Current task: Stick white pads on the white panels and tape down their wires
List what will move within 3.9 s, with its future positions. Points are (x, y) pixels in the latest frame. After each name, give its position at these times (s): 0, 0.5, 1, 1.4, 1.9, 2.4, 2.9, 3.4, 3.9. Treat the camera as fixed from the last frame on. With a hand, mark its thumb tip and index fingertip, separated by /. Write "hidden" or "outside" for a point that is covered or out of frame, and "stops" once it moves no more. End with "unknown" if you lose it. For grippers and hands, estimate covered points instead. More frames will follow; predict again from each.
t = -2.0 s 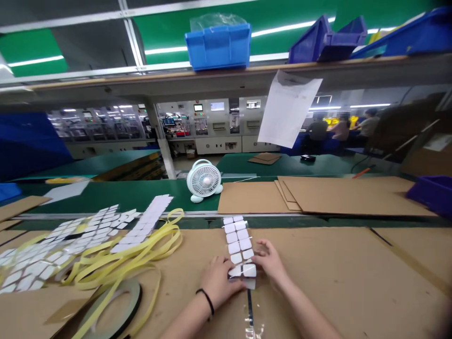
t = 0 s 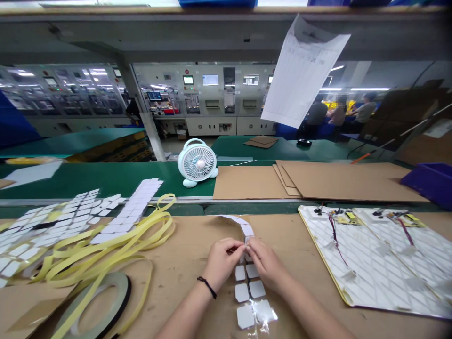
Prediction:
clear backing sheet of white pads: (247, 268) (244, 263) (244, 264) (245, 265) (247, 266) (244, 267) (241, 267) (236, 265) (232, 269)
white square adhesive pad: hidden (249, 236) (247, 243) (250, 216) (246, 223) (251, 233) (252, 236) (260, 223) (248, 235)
white square adhesive pad: hidden hidden hidden hidden hidden hidden hidden (251, 237) (243, 247)
left hand: (245, 246)/(247, 251) (237, 238)/(235, 241) unknown
right hand: (249, 248)/(252, 258) (256, 239)/(248, 230) (247, 252)/(251, 249) (249, 246)/(256, 225) (248, 247)/(253, 231) (247, 247)/(254, 236) (247, 246)/(259, 238) (259, 237)/(269, 228) (251, 251)/(254, 236)

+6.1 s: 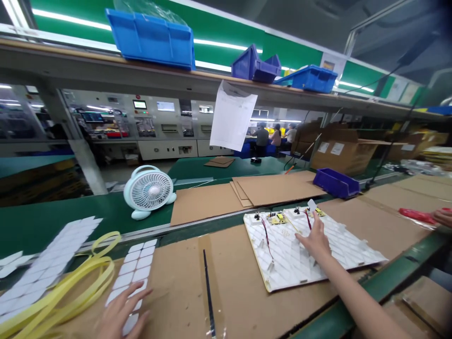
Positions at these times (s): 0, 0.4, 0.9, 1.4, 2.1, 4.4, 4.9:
clear backing sheet of white pads: (130, 279) (125, 291) stops
white square adhesive pad: (312, 204) (267, 221) (224, 235) (214, 258) (260, 216) (268, 235) (268, 237)
white square adhesive pad: hidden hidden (200, 257) (194, 239) (203, 248) hidden hidden
white ribbed panel with circuit board: (280, 248) (227, 280) (196, 285) stops
white ribbed panel with circuit board: (334, 237) (287, 255) (266, 261) stops
red and black wire: (266, 235) (209, 263) (179, 265) stops
left hand: (149, 312)/(154, 291) (173, 305)/(176, 285) (190, 266)/(193, 259) (204, 259)/(193, 245) (208, 271)/(198, 255) unknown
right hand: (298, 231)/(314, 212) (249, 252)/(268, 230) (218, 279)/(228, 245) (221, 262)/(221, 264) (262, 214)/(267, 220) (263, 232)/(271, 238) (264, 235)/(273, 237)

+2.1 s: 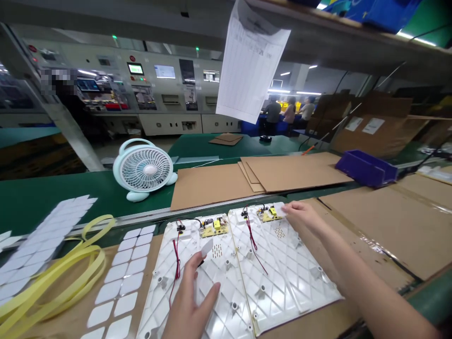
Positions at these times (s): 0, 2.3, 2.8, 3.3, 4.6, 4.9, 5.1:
white square adhesive pad: (279, 209) (285, 229) (284, 231) (285, 231) hidden hidden hidden
white square adhesive pad: (207, 248) hidden hidden hidden (224, 242) (224, 250) (224, 251)
right hand: (283, 207)/(288, 213) (280, 225)/(288, 232) (279, 228)/(291, 231) (283, 236)/(294, 228) (220, 234)/(223, 239) (218, 240)/(222, 245) (218, 241)/(222, 245)

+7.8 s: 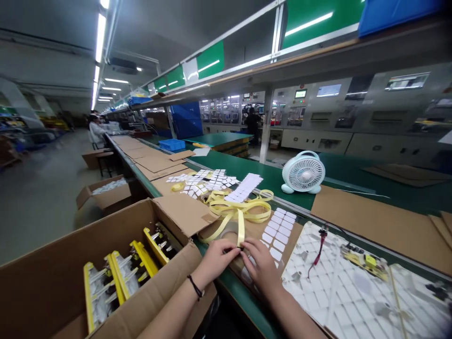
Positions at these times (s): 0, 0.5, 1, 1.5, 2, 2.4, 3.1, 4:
roll of black tape with yellow liner: (232, 239) (229, 243) (233, 245) (237, 239) (236, 234) (242, 234) (261, 226) (261, 226)
piece of black tape: hidden hidden hidden (246, 254) (240, 256) (277, 286) (449, 286) (381, 247)
red and black wire: (317, 255) (317, 255) (317, 255) (317, 255) (317, 255) (317, 255) (332, 247) (342, 256)
left hand: (239, 247)/(242, 253) (240, 249)/(241, 259) (231, 225)/(231, 236) (241, 249)/(243, 253) (240, 244)/(239, 247) (244, 239)/(245, 235) (339, 239)/(338, 241) (347, 247)/(351, 253)
right hand: (246, 253)/(240, 244) (249, 264)/(239, 259) (242, 275)/(240, 280) (257, 254)/(263, 260) (245, 280)/(245, 279) (283, 289)/(282, 284) (433, 265)/(415, 260) (356, 257)/(385, 241)

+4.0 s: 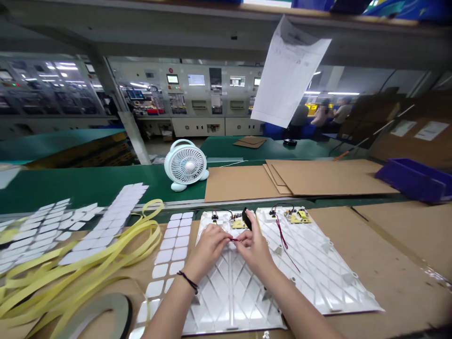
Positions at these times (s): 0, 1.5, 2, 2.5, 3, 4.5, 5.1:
piece of black tape: (247, 219) (243, 235) (244, 232) (245, 229) (242, 226) (290, 194) (281, 190)
red and black wire: (233, 239) (229, 242) (229, 241) (229, 238) (229, 231) (249, 230) (234, 237)
left hand: (229, 237)/(234, 239) (230, 246)/(236, 239) (227, 242)/(233, 234) (227, 239)/(229, 230) (223, 234)/(224, 221) (223, 233)/(230, 235) (220, 237)/(230, 231)
right hand: (237, 242)/(248, 212) (238, 244)/(241, 233) (236, 242)/(244, 229) (235, 245)/(244, 226) (233, 261)/(241, 220) (277, 224)/(292, 196) (284, 220)/(285, 193)

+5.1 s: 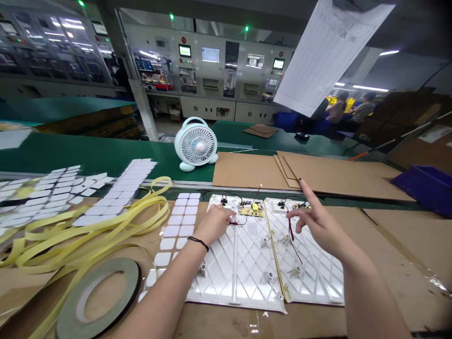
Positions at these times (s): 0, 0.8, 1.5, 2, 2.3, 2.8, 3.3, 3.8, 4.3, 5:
piece of black tape: (299, 181) (240, 209) (248, 211) (233, 224) (231, 227) (231, 224) (231, 223) (230, 223) (233, 222) (234, 226)
red and black wire: (240, 222) (237, 202) (237, 205) (231, 218) (231, 220) (237, 200) (230, 221) hidden hidden hidden
left hand: (226, 220)/(236, 216) (242, 216)/(242, 215) (232, 220)/(240, 209) (224, 221)/(229, 224) (225, 222)/(227, 226) (223, 222)/(225, 227) (221, 224)/(228, 223) (223, 230)/(230, 226) (231, 222)/(231, 225) (230, 228)/(233, 226)
right hand: (300, 212)/(303, 185) (245, 230)/(239, 206) (250, 214)/(260, 206) (237, 229)/(236, 215) (234, 230)/(233, 215) (235, 227)/(230, 216) (235, 227)/(232, 214) (235, 230)/(234, 198) (242, 237)/(234, 220) (239, 240)/(233, 239)

